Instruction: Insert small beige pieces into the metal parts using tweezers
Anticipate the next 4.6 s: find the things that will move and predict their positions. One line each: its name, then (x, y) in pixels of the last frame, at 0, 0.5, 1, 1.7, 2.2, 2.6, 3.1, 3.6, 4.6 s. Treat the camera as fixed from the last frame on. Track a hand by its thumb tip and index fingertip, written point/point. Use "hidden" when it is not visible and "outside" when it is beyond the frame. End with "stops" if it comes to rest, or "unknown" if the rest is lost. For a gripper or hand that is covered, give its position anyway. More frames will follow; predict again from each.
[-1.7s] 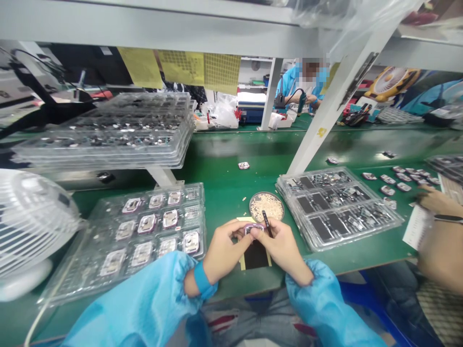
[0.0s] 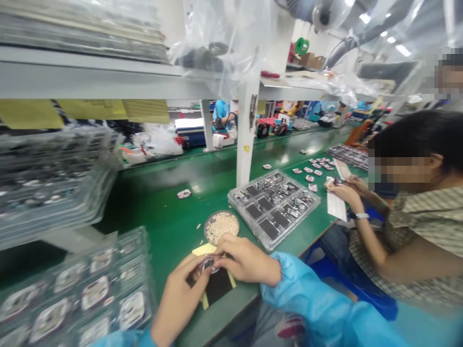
black tweezers: (223, 255) (236, 234) (246, 237) (224, 248) (224, 254) (222, 258) (223, 258) (225, 260) (225, 248)
small purple-edged metal part: (207, 264) (194, 260) (161, 248) (106, 227) stops
small purple-edged metal part: (184, 194) (184, 194) (175, 196) (186, 282) (186, 281) (187, 281) (186, 281) (187, 280) (192, 275)
left hand: (211, 265)/(215, 256) (194, 255)/(201, 245) (186, 198)/(180, 194) (199, 265)/(204, 262) (196, 272)/(205, 265) (196, 273)/(206, 265) (194, 279)/(206, 265) (197, 277)/(206, 263) (199, 275)/(212, 256)
right hand: (216, 263)/(214, 261) (228, 234)/(226, 240) (239, 242)/(235, 254) (211, 259)/(213, 256) (213, 262)/(211, 264) (212, 265)/(208, 267) (212, 268)/(211, 267) (217, 269)/(217, 269) (208, 255)/(211, 254)

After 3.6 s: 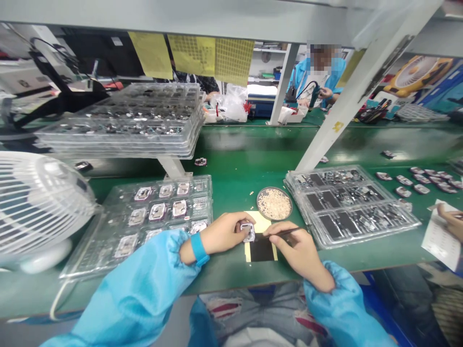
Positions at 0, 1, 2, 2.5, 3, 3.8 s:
black tweezers: (279, 232) (282, 221) (306, 168) (281, 232) (280, 224) (278, 221)
small purple-edged metal part: (247, 231) (255, 230) (253, 228) (252, 248) (256, 225) (259, 222)
small circuit board: hidden hidden hidden (266, 233) (256, 224) (258, 221)
left hand: (247, 232)/(255, 225) (251, 232)/(266, 223) (262, 225)/(257, 223) (267, 229)/(263, 241) (252, 211)/(260, 215) (262, 233)/(262, 212)
right hand: (271, 236)/(270, 236) (265, 220)/(266, 221) (300, 178)/(306, 175) (275, 233)/(269, 232) (266, 228)/(269, 238) (265, 224)/(272, 237)

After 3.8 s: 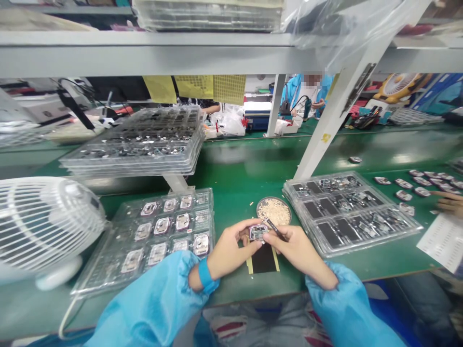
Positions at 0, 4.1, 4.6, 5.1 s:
black tweezers: (276, 230) hidden (264, 208) (256, 219)
small purple-edged metal part: (258, 232) hidden (249, 224) (243, 222)

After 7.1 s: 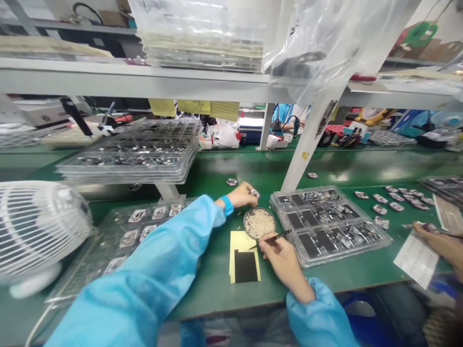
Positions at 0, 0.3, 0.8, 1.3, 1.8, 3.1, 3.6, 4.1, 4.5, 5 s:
black tweezers: (271, 240) (254, 238) (255, 239) (279, 232) (274, 246) (268, 245) (288, 252) (332, 212) (329, 209) (263, 235)
small purple-edged metal part: (254, 193) (230, 241) (233, 241) (235, 240) (242, 250) (243, 250) (241, 250) (240, 252) (241, 257) (236, 259)
small circuit board: hidden hidden hidden hidden hidden hidden hidden hidden (322, 207) (244, 240)
left hand: (255, 211)/(253, 196) (229, 251)/(239, 234) unknown
right hand: (259, 241)/(260, 241) (245, 242)/(248, 240) (241, 243)/(247, 237) (267, 230)/(270, 230) (261, 247)/(260, 248) (256, 249)/(256, 247) (286, 252)/(280, 259) (323, 215)/(325, 213) (319, 210)/(318, 208) (247, 237)/(247, 234)

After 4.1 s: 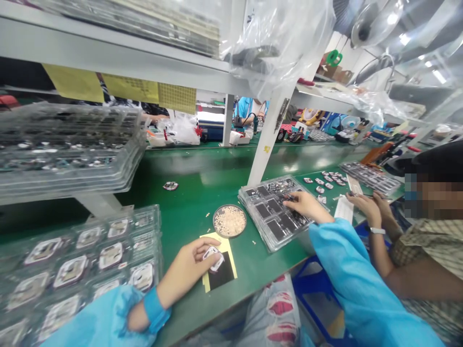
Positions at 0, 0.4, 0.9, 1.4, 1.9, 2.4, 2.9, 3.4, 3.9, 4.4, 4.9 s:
black tweezers: (291, 199) (289, 196) (235, 233) (235, 245) (233, 242) (232, 238) (236, 236) (232, 235) (230, 236) (228, 244) (231, 223)
small purple-edged metal part: (213, 257) (215, 261) (214, 265) (220, 248) (221, 245) (221, 245) (219, 245) (220, 245) (218, 244) (214, 247) (215, 243)
small circuit board: hidden (284, 195) (216, 243) (215, 247) (217, 244) (217, 243) (215, 244) hidden hidden hidden hidden
left hand: (222, 255)/(219, 248) (224, 256)/(223, 252) (215, 244)/(215, 252) (209, 244)/(216, 236) (214, 251)/(217, 235) (217, 252)/(219, 235) (218, 251)/(216, 236) (215, 250)/(220, 237) (216, 248)/(220, 240) (211, 250)/(219, 240) (207, 248)/(214, 237)
right hand: (284, 202)/(286, 200) (281, 198)/(280, 197) (219, 240)/(219, 236) (222, 251)/(230, 264) (221, 248)/(229, 263) (221, 246)/(228, 261) (220, 246)/(226, 242) (214, 246)/(219, 247) (214, 246)/(219, 242) (218, 247)/(216, 247) (228, 226)/(226, 228)

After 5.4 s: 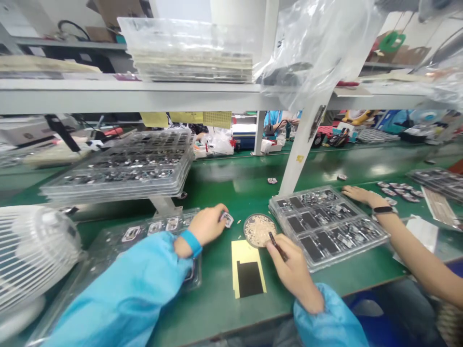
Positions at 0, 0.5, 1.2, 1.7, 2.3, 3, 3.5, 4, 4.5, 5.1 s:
black tweezers: (277, 247) (284, 257) (285, 250) (286, 250) (283, 250) (277, 245) (279, 247) (278, 248) (280, 255) (273, 260)
small purple-edged metal part: (227, 220) (209, 197) stops
small purple-edged metal part: (272, 180) (272, 180) (272, 180) (259, 198) (233, 251) (239, 264) (242, 262) (243, 261) (239, 261) (239, 260)
left hand: (224, 218)/(227, 213) (269, 185)/(265, 179) (254, 209)/(252, 204) (263, 205)/(261, 194) (238, 264)/(242, 239) (242, 266)/(251, 256) (243, 266)/(251, 256) (244, 265)/(251, 255) (247, 261)/(248, 256) (244, 260)/(248, 254)
right hand: (269, 243)/(265, 249) (276, 260)/(273, 268) (272, 253)/(270, 252) (272, 254)/(270, 253) (270, 254)/(269, 254) (263, 251)/(265, 251) (265, 252)/(267, 252) (266, 252)/(267, 253) (267, 257)/(267, 257) (260, 262)/(258, 260)

